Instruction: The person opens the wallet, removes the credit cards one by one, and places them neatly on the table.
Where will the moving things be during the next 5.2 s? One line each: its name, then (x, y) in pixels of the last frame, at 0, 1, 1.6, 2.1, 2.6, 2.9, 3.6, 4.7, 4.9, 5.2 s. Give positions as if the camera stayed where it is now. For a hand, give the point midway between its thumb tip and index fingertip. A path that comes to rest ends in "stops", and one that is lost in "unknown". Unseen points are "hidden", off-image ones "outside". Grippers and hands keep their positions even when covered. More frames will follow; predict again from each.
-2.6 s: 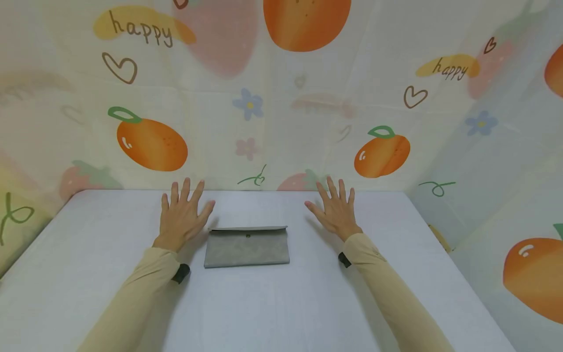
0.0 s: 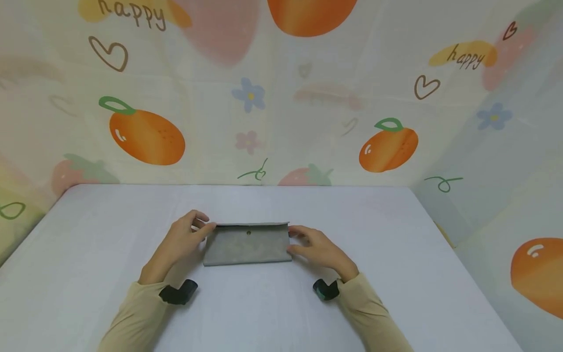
gray trifold wallet: (248, 243) (249, 242) (249, 243) (248, 243) (249, 244) (248, 251) (247, 260) stops
left hand: (207, 223) (208, 219) (206, 219) (204, 229) (210, 244) (210, 254) (210, 268) unknown
right hand: (283, 237) (283, 231) (286, 226) (286, 236) (288, 255) (287, 265) (286, 258) (268, 245) (261, 243) (254, 243)

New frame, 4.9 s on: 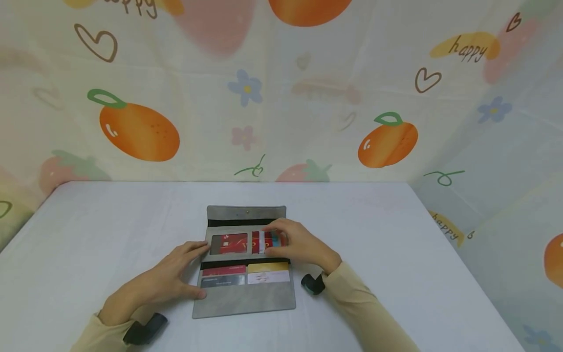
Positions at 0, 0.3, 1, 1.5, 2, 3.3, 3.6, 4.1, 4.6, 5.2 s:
red VIP card: (239, 242) (239, 242) (239, 243) (240, 242) (241, 243) (247, 243) (253, 242) (253, 242) (253, 242) (258, 241)

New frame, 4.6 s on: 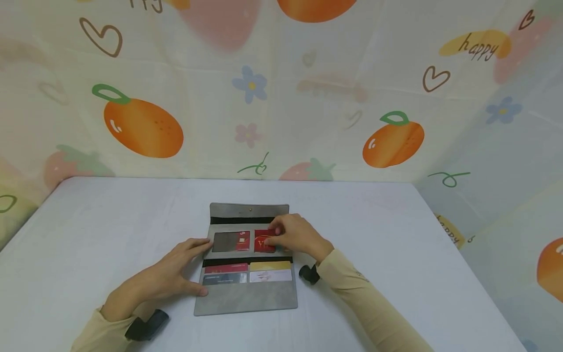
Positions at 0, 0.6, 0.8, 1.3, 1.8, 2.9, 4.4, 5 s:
red VIP card: (256, 241) (260, 239) (263, 240) (273, 239) (282, 232) (320, 212) stops
right hand: (262, 236) (265, 235) (270, 234) (278, 234) (287, 227) (323, 208) stops

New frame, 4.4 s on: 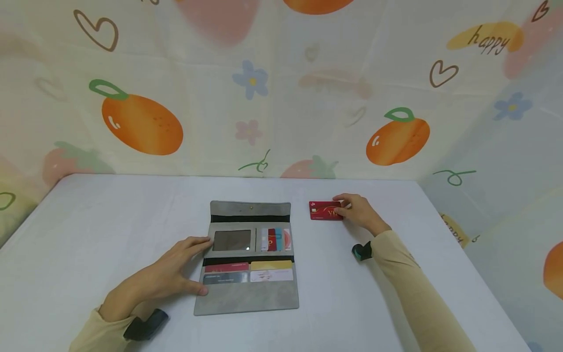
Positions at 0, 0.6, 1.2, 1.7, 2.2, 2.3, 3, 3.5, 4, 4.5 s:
right hand: (329, 204) (328, 206) (317, 208) (301, 215) (286, 223) (283, 225) (265, 234) (259, 240) stops

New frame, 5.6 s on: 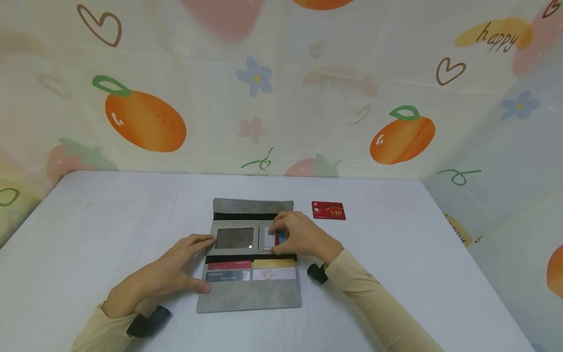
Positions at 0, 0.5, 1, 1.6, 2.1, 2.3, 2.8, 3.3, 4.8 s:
white patterned card: (269, 239) (272, 239) (274, 239) (275, 239) (275, 239) (275, 239) (277, 239) (278, 239) (283, 239)
right hand: (265, 242) (271, 242) (278, 241) (276, 240) (272, 241) (274, 241) (276, 240) (278, 238) (285, 236)

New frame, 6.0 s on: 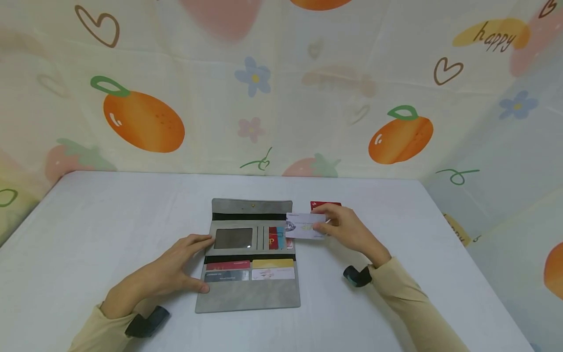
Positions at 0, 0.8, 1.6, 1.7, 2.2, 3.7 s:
white patterned card: (305, 226) (333, 226) (332, 232) (332, 232) (332, 232) (323, 231)
right hand: (308, 221) (334, 219) (333, 225) (333, 226) (333, 227) (310, 223)

